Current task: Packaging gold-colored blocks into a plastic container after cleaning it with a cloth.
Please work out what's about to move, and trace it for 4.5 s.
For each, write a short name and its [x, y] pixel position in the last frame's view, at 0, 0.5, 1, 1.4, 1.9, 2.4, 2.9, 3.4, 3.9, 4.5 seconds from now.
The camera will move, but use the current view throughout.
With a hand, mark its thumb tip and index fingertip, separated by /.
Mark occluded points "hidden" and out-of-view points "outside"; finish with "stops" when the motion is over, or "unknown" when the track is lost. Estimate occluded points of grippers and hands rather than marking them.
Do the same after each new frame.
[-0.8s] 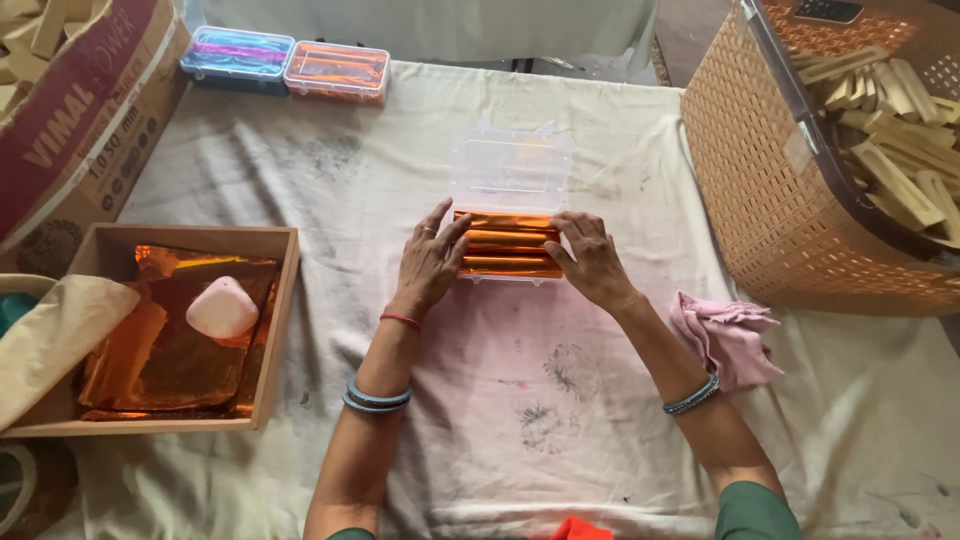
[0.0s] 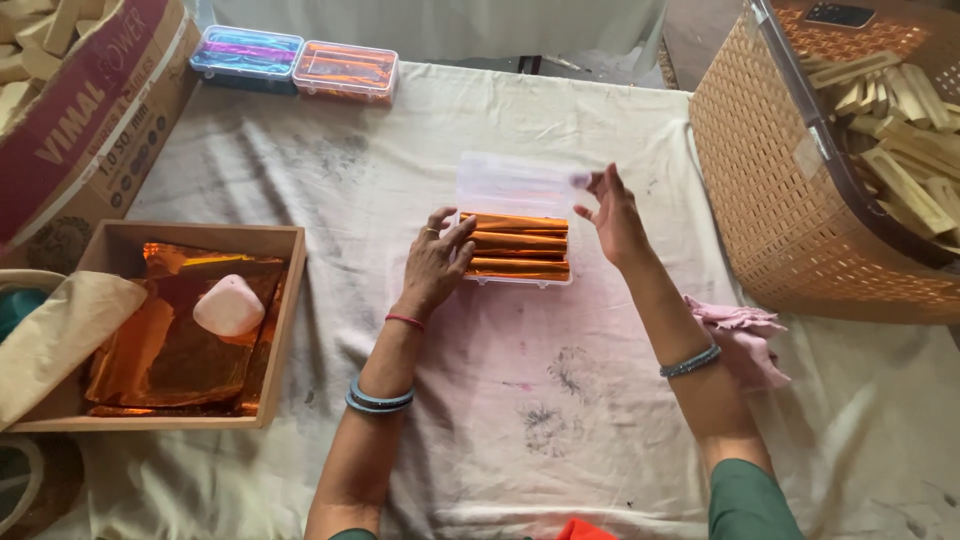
left hand: [472, 245]/[475, 219] [464, 241]/[456, 216] [479, 251]/[460, 206] [484, 252]/[469, 222] [487, 241]/[476, 202] [479, 247]/[468, 209] [474, 234]/[457, 203] [475, 234]/[458, 204] [469, 231]/[452, 204] [446, 211]/[456, 206]
right hand: [615, 167]/[593, 169] [561, 261]/[563, 241] [568, 254]/[581, 211] [576, 251]/[587, 208] [573, 270]/[580, 208] [568, 270]/[583, 212] [553, 273]/[564, 214] [547, 278]/[553, 229] [546, 275]/[553, 228] [569, 242]/[566, 221]

